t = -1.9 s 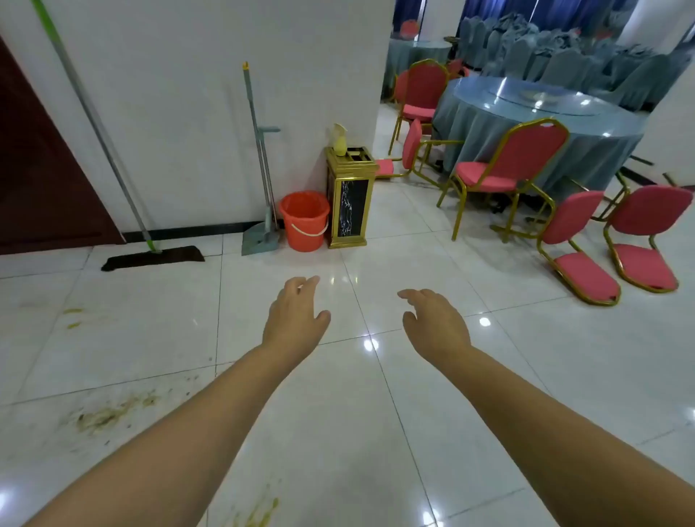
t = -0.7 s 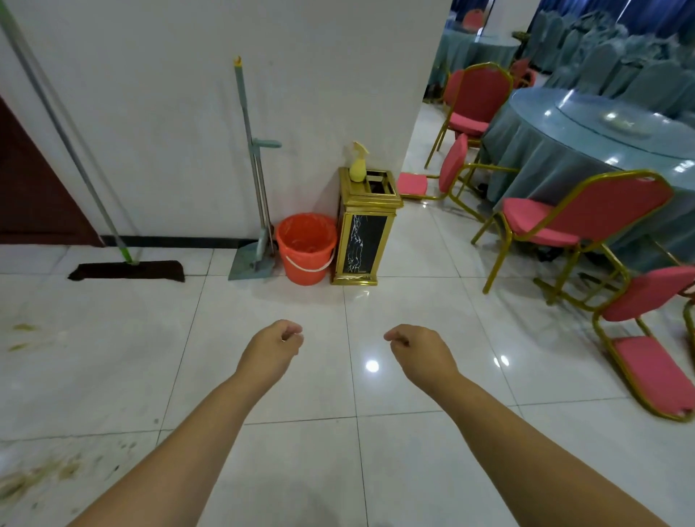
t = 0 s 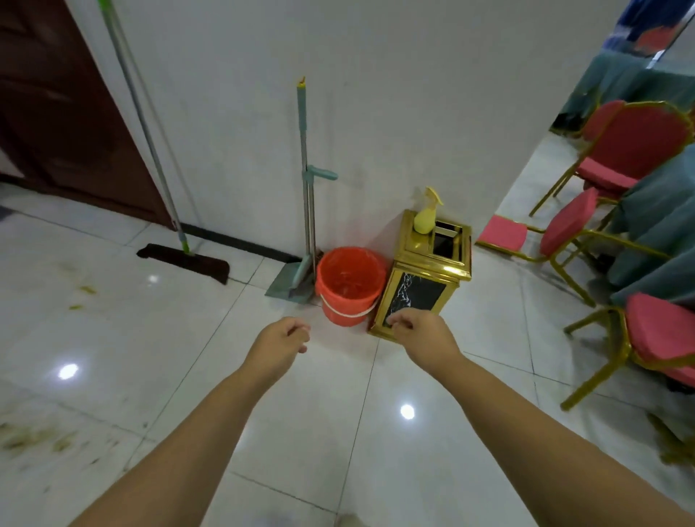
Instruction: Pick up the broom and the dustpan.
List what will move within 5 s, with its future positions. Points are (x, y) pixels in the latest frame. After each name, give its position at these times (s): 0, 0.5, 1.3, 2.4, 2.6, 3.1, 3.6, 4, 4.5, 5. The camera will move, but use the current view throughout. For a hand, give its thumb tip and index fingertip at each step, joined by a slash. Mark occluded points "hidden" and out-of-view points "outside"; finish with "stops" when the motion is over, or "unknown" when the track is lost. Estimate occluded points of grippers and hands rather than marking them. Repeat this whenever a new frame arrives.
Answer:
teal broom with yellow-tipped handle: (306, 198) (306, 198) (306, 198) (278, 202) (276, 203) (234, 222) (181, 246) (131, 278) (75, 323) (38, 350)
teal long-handled dustpan: (293, 278) (293, 278) (293, 278) (308, 174) (308, 178) (282, 198) (214, 241) (144, 301) (98, 350) (130, 343)
left hand: (303, 328)/(311, 328) (305, 247)/(311, 247) (310, 160)/(313, 161) (309, 165)/(315, 167) (301, 169)/(307, 170) (253, 184)/(267, 188) (191, 219)/(212, 224) (135, 259)/(159, 263) (78, 293)/(108, 291) (37, 347)/(81, 339)
right hand: (397, 320)/(386, 322) (373, 235)/(364, 232) (345, 158)/(339, 161) (337, 158)/(331, 160) (325, 156)/(318, 157) (268, 163)/(260, 167) (165, 189)/(185, 201) (119, 229)/(126, 230) (73, 260)/(73, 274) (73, 277)/(65, 273)

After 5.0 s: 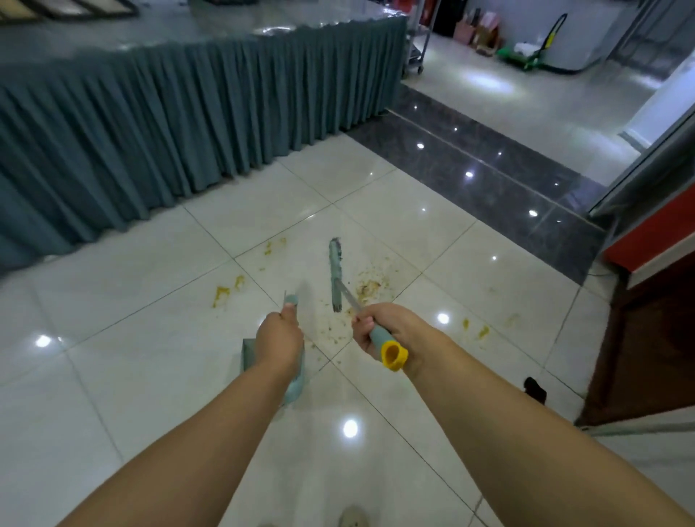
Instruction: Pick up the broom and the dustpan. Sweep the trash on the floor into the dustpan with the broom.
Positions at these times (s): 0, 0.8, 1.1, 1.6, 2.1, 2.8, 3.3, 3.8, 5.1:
teal broom with yellow-tipped handle: (353, 302) (244, 415) (147, 501) outside (177, 452) (354, 310) (355, 304) (264, 332) (252, 270)
teal long-handled dustpan: (271, 364) (108, 467) outside outside outside (235, 362) (242, 345) (153, 378) (105, 311)
left hand: (283, 297)/(296, 326) (31, 458)/(87, 460) outside outside outside (210, 340)/(231, 355) (225, 325)/(247, 338) (115, 358)/(154, 365) (79, 286)/(97, 305)
right hand: (358, 322)/(359, 317) (249, 408)/(256, 411) (172, 489)/(179, 480) outside (209, 434)/(207, 432) (367, 305)/(366, 303) (367, 305)/(363, 302) (279, 336)/(277, 334) (274, 266)/(268, 266)

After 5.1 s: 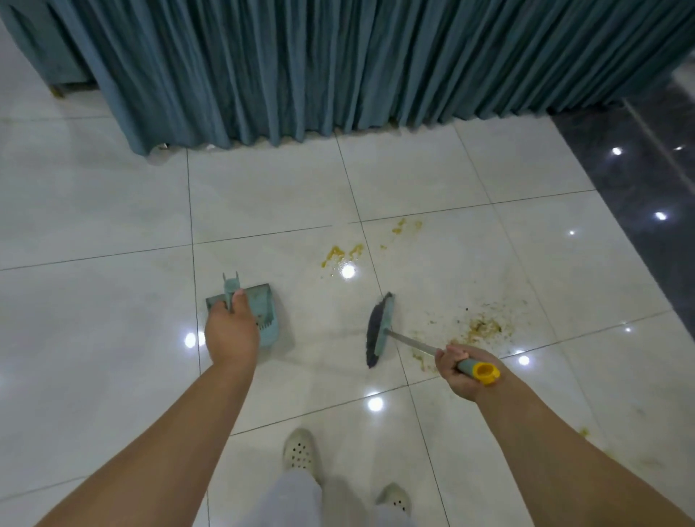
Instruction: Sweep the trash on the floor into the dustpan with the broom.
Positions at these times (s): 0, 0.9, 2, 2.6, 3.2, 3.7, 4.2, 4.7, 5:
teal broom with yellow-tipped handle: (421, 347) (271, 300) (367, 321) (459, 350) (499, 310) (562, 325) (527, 366) (545, 423) (515, 464)
teal long-handled dustpan: (244, 315) (176, 309) (239, 296) (336, 297) (411, 288) (472, 294) (450, 330) (405, 412) (406, 446)
left hand: (232, 289)/(240, 309) (191, 286)/(203, 303) (268, 271)/(268, 293) (342, 279)/(341, 299) (424, 272)/(421, 291) (476, 278)/(465, 296) (464, 314)/(455, 331) (425, 385)/(424, 405) (426, 411)/(424, 432)
right hand: (447, 348)/(441, 347) (287, 298)/(287, 296) (396, 320)/(391, 322) (486, 354)/(477, 351) (522, 309)/(515, 311) (594, 329)/(583, 326) (551, 375)/(550, 371) (564, 438)/(554, 428) (548, 481)/(542, 471)

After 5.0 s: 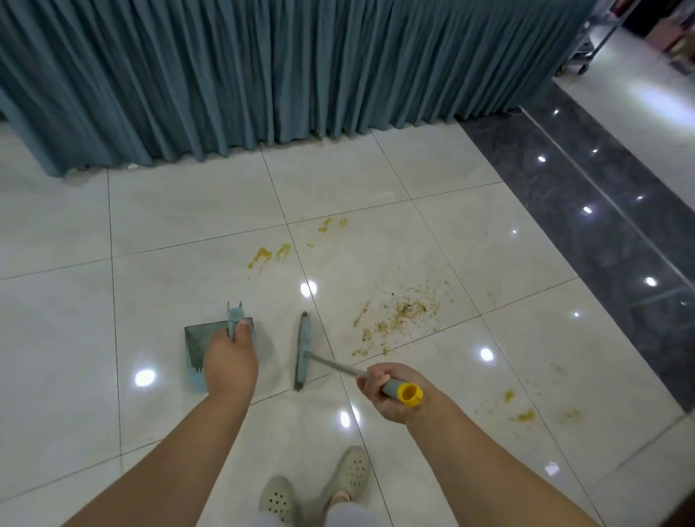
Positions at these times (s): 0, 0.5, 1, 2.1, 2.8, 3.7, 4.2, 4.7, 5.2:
teal broom with yellow-tipped handle: (343, 368) (393, 390) (475, 376) (490, 474) (499, 369) (540, 324) (514, 384) (505, 396) (485, 304)
teal long-handled dustpan: (219, 350) (277, 367) (368, 396) (362, 496) (401, 378) (443, 251) (451, 244) (469, 250) (462, 222)
left hand: (238, 318)/(242, 341) (289, 341)/(293, 362) (374, 376)/(373, 393) (368, 467)/(371, 483) (401, 359)/(397, 378) (460, 228)/(448, 247) (476, 221)/(458, 238) (488, 237)/(477, 251) (476, 216)/(467, 228)
right hand: (370, 378)/(366, 370) (419, 391)/(415, 391) (500, 376)/(489, 378) (517, 465)/(516, 474) (517, 380)/(513, 382) (558, 334)/(558, 335) (530, 397)/(526, 396) (508, 404)/(512, 397) (479, 314)/(485, 307)

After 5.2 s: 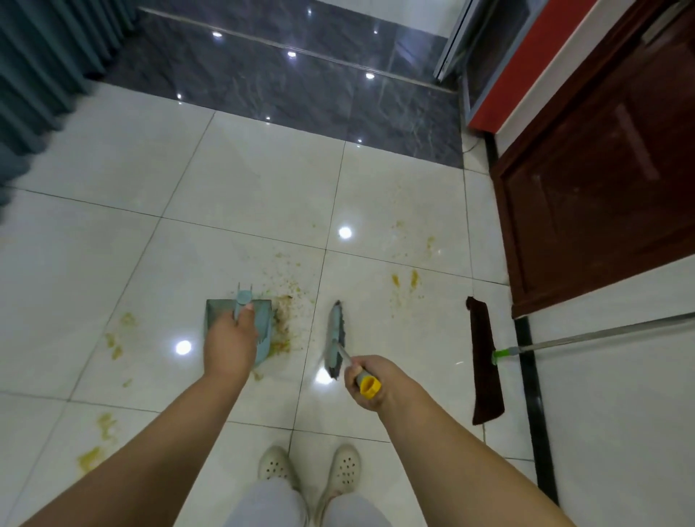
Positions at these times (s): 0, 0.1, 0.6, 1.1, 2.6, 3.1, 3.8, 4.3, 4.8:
teal broom with yellow-tipped handle: (346, 358) (335, 353) (364, 327) (364, 271) (365, 198) (352, 182) (382, 144) (340, 145) (362, 114)
teal long-handled dustpan: (239, 327) (229, 326) (212, 316) (250, 272) (291, 177) (253, 161) (281, 131) (272, 126) (277, 118)
left hand: (244, 299)/(251, 327) (235, 298)/(243, 327) (228, 288)/(234, 307) (241, 248)/(249, 267) (288, 163)/(296, 185) (260, 144)/(265, 166) (270, 120)/(281, 139) (266, 110)/(272, 131) (266, 102)/(275, 121)
right hand: (351, 370)/(350, 364) (344, 363)/(342, 361) (379, 332)/(379, 330) (372, 274)/(370, 269) (373, 207)/(374, 199) (364, 190)/(364, 185) (386, 147)/(383, 141) (345, 153)/(346, 148) (368, 120)/(371, 112)

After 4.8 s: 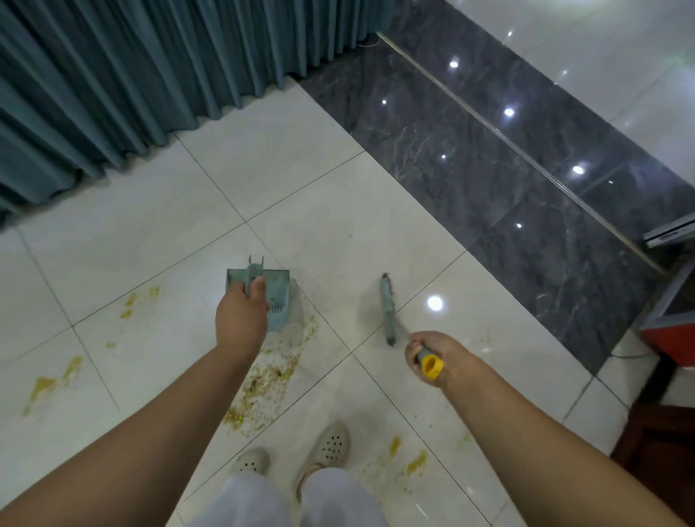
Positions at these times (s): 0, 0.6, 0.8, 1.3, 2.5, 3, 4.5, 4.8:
teal broom with yellow-tipped handle: (404, 331) (407, 324) (377, 333) (397, 327) (424, 218) (430, 181) (391, 190) (391, 209)
teal long-handled dustpan: (260, 297) (272, 302) (273, 306) (294, 292) (353, 152) (348, 154) (284, 229) (272, 241)
left hand: (255, 275)/(259, 296) (263, 282)/(270, 303) (265, 283)/(277, 307) (295, 264)/(298, 285) (359, 142)/(363, 160) (341, 135)/(342, 157) (250, 217)/(269, 236) (234, 235)/(255, 249)
right hand: (408, 343)/(414, 342) (404, 338)/(406, 337) (373, 354)/(375, 354) (407, 341)/(408, 341) (424, 234)/(426, 237) (440, 191)/(442, 190) (411, 198)/(416, 199) (407, 218)/(410, 218)

